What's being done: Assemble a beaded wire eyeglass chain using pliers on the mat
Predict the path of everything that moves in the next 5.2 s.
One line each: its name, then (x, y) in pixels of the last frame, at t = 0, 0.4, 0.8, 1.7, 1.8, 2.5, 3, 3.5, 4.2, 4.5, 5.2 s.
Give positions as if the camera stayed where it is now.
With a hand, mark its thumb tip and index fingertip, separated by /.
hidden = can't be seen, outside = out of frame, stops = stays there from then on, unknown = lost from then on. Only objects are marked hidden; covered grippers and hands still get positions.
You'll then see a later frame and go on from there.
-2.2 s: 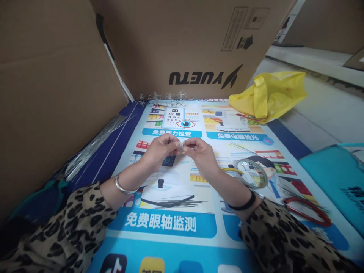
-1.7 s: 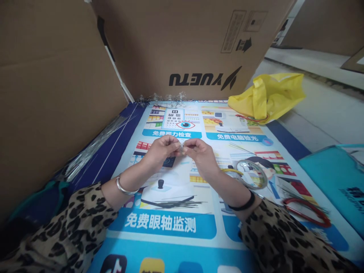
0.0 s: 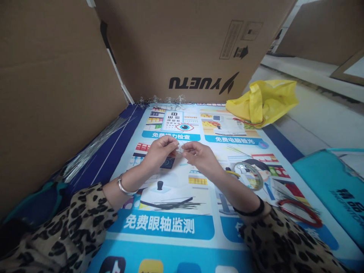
yellow-handled pliers: (227, 174) (213, 176) (209, 173) (203, 160) (201, 162) (195, 160) stops
left hand: (179, 142)/(178, 145) (177, 141)/(175, 145) (177, 142)/(175, 146) (172, 138)/(172, 142) (173, 138)/(172, 142) (174, 141)/(172, 144) (176, 145)/(173, 149) (177, 147)/(174, 150) stops
right hand: (184, 152)/(183, 149) (210, 170)/(213, 167) (209, 174)/(206, 172) (196, 162)/(191, 158) (195, 166)/(189, 166) (195, 160)/(197, 156) (199, 157)/(203, 155) (199, 156)/(202, 154) (201, 156)/(201, 154) (202, 155)/(202, 155) (203, 156)/(203, 157)

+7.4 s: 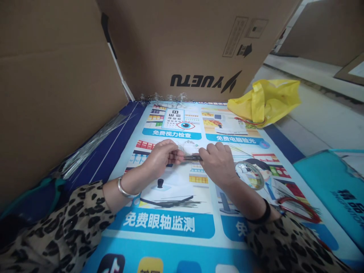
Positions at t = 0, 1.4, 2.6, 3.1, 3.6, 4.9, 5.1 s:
yellow-handled pliers: (198, 157) (196, 157) (199, 157) (199, 158) (197, 159) (204, 169) (202, 166)
left hand: (180, 147)/(176, 150) (179, 144)/(176, 147) (179, 148)/(177, 150) (180, 148)/(177, 150) (179, 146)/(178, 149) (186, 156)/(185, 159) (184, 151)/(182, 154)
right hand: (204, 153)/(205, 156) (201, 153)/(203, 156) (201, 152)/(204, 152) (199, 152)/(205, 155) (204, 159)/(202, 159) (199, 173)/(206, 179) (196, 167)/(202, 172)

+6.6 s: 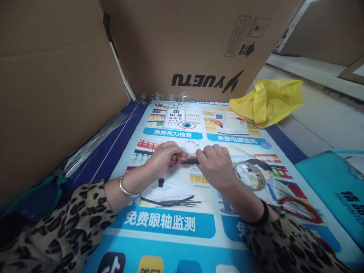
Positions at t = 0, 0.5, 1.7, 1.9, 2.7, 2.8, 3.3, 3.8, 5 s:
left hand: (184, 151)/(180, 151) (184, 151)/(180, 152) (184, 153)/(179, 152) (184, 153)/(179, 152) (184, 154)/(180, 153) (184, 154)/(180, 153) (185, 154)/(179, 154) (185, 153)/(180, 154) (186, 156)/(189, 160)
right hand: (200, 155)/(202, 159) (199, 156)/(202, 160) (199, 155)/(200, 159) (198, 155)/(201, 159) (198, 156)/(200, 159) (198, 156)/(201, 159) (197, 156)/(201, 160) (198, 157)/(200, 161) (199, 166)/(198, 167)

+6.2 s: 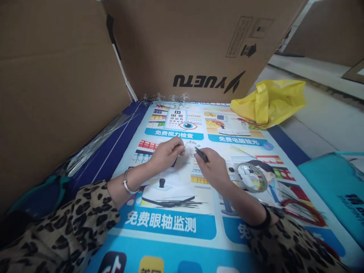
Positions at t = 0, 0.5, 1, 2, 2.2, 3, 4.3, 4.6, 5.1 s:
looped silver wire piece: (185, 152) (184, 151) (184, 153) (186, 151) (186, 152) (184, 152) (167, 145) (171, 148) (172, 152)
left hand: (183, 148)/(185, 152) (180, 146)/(182, 148) (179, 148)/(176, 154) (182, 150)/(182, 154) (182, 149)/(183, 152) (180, 146)/(176, 153) (167, 139)/(166, 140) (170, 144)/(170, 142) (171, 145)/(171, 146)
right hand: (199, 155)/(198, 156) (198, 158)/(200, 159) (196, 161)/(197, 162) (196, 158)/(201, 163) (198, 157)/(202, 163) (195, 160)/(198, 166) (202, 154)/(203, 156) stops

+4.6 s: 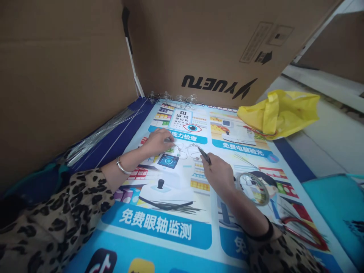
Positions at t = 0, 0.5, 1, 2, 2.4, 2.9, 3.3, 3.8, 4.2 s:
looped silver wire piece: (173, 149) (174, 153) (177, 152) (179, 159) (179, 166) (181, 165) stops
left hand: (173, 144)/(173, 143) (173, 146)/(174, 147) (172, 147)/(177, 145) (176, 150)/(176, 150) (178, 154)/(180, 152) (179, 152)/(185, 154) (179, 152)/(185, 155) (181, 152)/(183, 154) (184, 148)/(182, 152)

